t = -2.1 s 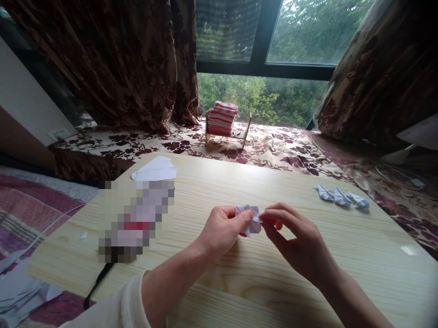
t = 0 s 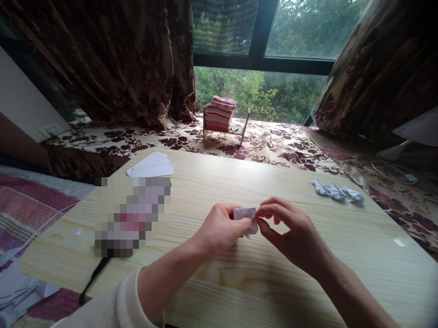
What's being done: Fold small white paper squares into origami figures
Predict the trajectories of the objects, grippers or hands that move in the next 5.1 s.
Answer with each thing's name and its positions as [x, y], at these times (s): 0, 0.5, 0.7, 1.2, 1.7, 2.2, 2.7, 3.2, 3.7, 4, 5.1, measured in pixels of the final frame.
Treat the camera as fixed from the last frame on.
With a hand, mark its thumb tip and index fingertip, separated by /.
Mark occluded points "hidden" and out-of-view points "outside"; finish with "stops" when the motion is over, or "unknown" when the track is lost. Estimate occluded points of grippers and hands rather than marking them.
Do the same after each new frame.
small white folded origami paper: [246, 220] [246, 216] [245, 216] [245, 214] [243, 210] [245, 212] [245, 211] [249, 217] [250, 205] [252, 214] [259, 221]
left hand: [255, 223]/[257, 229] [252, 223]/[250, 228] [250, 224]/[250, 228] [252, 222]/[253, 226] [250, 214]/[250, 222] [251, 214]/[253, 222] [255, 211]/[259, 217] [259, 216]/[259, 227] [255, 203]/[255, 213] [257, 213]/[259, 223] [262, 226]/[258, 233]
right hand: [261, 219]/[256, 220] [262, 220]/[255, 223] [262, 221]/[254, 223] [260, 222]/[252, 226] [261, 206]/[258, 215] [254, 210]/[254, 223] [258, 206]/[264, 227] [255, 208]/[252, 215] [255, 208]/[258, 222] [265, 206]/[263, 202] [264, 206]/[261, 210]

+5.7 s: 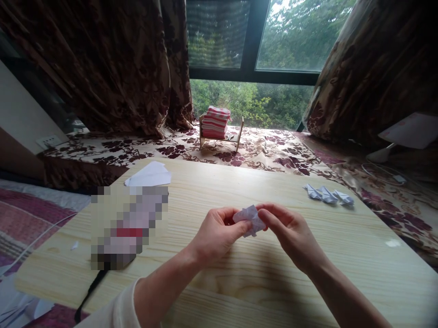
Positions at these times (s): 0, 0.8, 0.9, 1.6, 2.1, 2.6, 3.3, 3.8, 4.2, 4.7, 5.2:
small white folded origami paper: [250, 220] [238, 209] [237, 209] [240, 213] [241, 207] [244, 209] [244, 208] [244, 210] [242, 213] [243, 209] [247, 211]
left hand: [257, 224]/[255, 228] [240, 205]/[243, 216] [240, 205]/[244, 214] [244, 210]/[246, 224] [244, 210]/[246, 227] [248, 219]/[248, 233] [249, 215]/[251, 220] [250, 216]/[254, 223] [249, 221]/[252, 228] [246, 218]/[247, 227] [236, 203]/[236, 215]
right hand: [256, 210]/[250, 216] [250, 224]/[247, 218] [248, 226]/[244, 222] [250, 225]/[245, 227] [250, 223]/[245, 222] [252, 218]/[256, 218] [251, 216]/[253, 224] [250, 218]/[256, 232] [244, 219]/[245, 230] [248, 218]/[247, 228] [250, 215]/[251, 228]

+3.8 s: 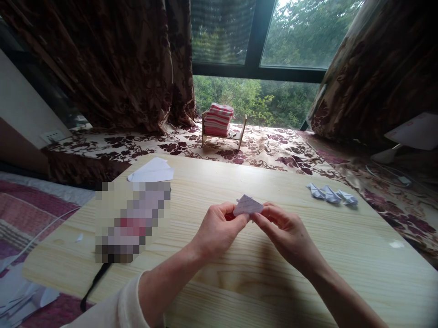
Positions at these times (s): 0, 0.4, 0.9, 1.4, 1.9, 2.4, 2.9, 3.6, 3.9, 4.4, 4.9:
small white folded origami paper: [247, 207] [245, 210] [247, 206] [250, 209] [249, 214] [247, 215] [244, 217] [242, 220] [244, 217] [246, 217] [246, 221]
left hand: [254, 213]/[257, 220] [253, 218]/[255, 225] [249, 215]/[251, 224] [239, 200]/[239, 212] [244, 206]/[241, 212] [248, 209]/[250, 213] [245, 208]/[248, 222] [246, 206]/[245, 224] [244, 205]/[245, 221] [248, 207]/[250, 219] [252, 212]/[251, 225]
right hand: [253, 216]/[259, 229] [247, 216]/[248, 227] [251, 215]/[250, 225] [254, 212]/[254, 226] [266, 204]/[258, 205] [256, 212]/[254, 211] [255, 219]/[246, 213] [257, 226]/[241, 219] [258, 212]/[252, 217] [251, 216]/[251, 226] [249, 217]/[251, 230]

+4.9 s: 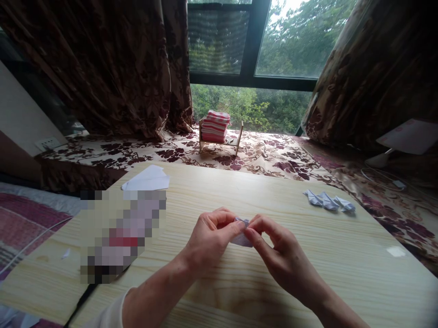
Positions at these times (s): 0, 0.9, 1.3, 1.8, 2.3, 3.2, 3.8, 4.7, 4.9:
small white folded origami paper: [242, 233] [247, 236] [239, 226] [240, 216] [239, 218] [243, 222] [244, 224] stops
left hand: [248, 224]/[247, 237] [244, 230]/[245, 239] [238, 217]/[238, 230] [235, 210]/[236, 220] [238, 215]/[240, 224] [246, 224]/[245, 236] [241, 230]/[242, 244] [239, 233]/[234, 247] [245, 233]/[239, 249]
right hand: [245, 229]/[248, 243] [254, 228]/[255, 240] [286, 206]/[288, 188] [247, 232]/[238, 224] [249, 233]/[236, 228] [250, 230]/[247, 231] [249, 229]/[250, 233] stops

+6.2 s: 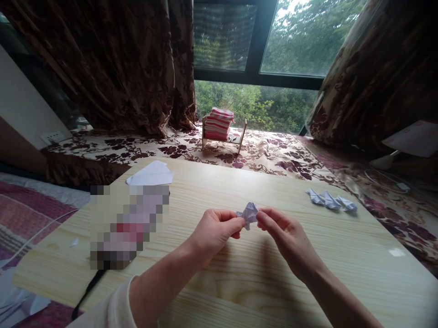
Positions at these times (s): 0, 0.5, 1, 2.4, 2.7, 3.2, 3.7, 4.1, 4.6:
small white folded origami paper: [248, 214] [257, 213] [257, 215] [260, 216] [256, 216] [246, 210] [247, 217] [243, 219] [250, 211]
left hand: [249, 221]/[246, 233] [252, 219]/[248, 225] [253, 221]/[253, 229] [253, 220]/[251, 227] [252, 218]/[249, 228] [244, 210]/[239, 220] [243, 213]/[242, 217] [243, 209]/[241, 213] [250, 214]/[251, 225]
right hand: [257, 213]/[251, 220] [257, 214]/[259, 224] [252, 218]/[246, 218] [253, 216]/[257, 226] [250, 220]/[250, 227] [253, 219]/[249, 218] [258, 220]/[253, 220] [248, 232]/[245, 228] [252, 221]/[244, 222]

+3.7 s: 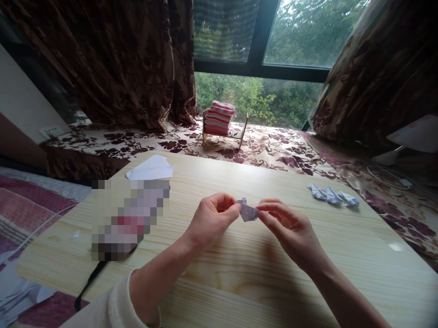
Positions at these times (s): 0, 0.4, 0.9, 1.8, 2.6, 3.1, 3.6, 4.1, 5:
left hand: [243, 206]/[242, 210] [244, 202]/[241, 206] [251, 207]/[252, 218] [247, 205]/[245, 221] [243, 212]/[246, 225] [243, 210]/[240, 227] [241, 210]/[239, 227] [244, 212]/[241, 229] [245, 209]/[244, 225]
right hand: [258, 213]/[253, 214] [248, 225]/[245, 221] [252, 214]/[244, 215] [254, 222]/[247, 217] [254, 221]/[246, 219] [252, 223]/[243, 221] [251, 223]/[238, 220] [250, 224]/[240, 220] [254, 223]/[247, 220]

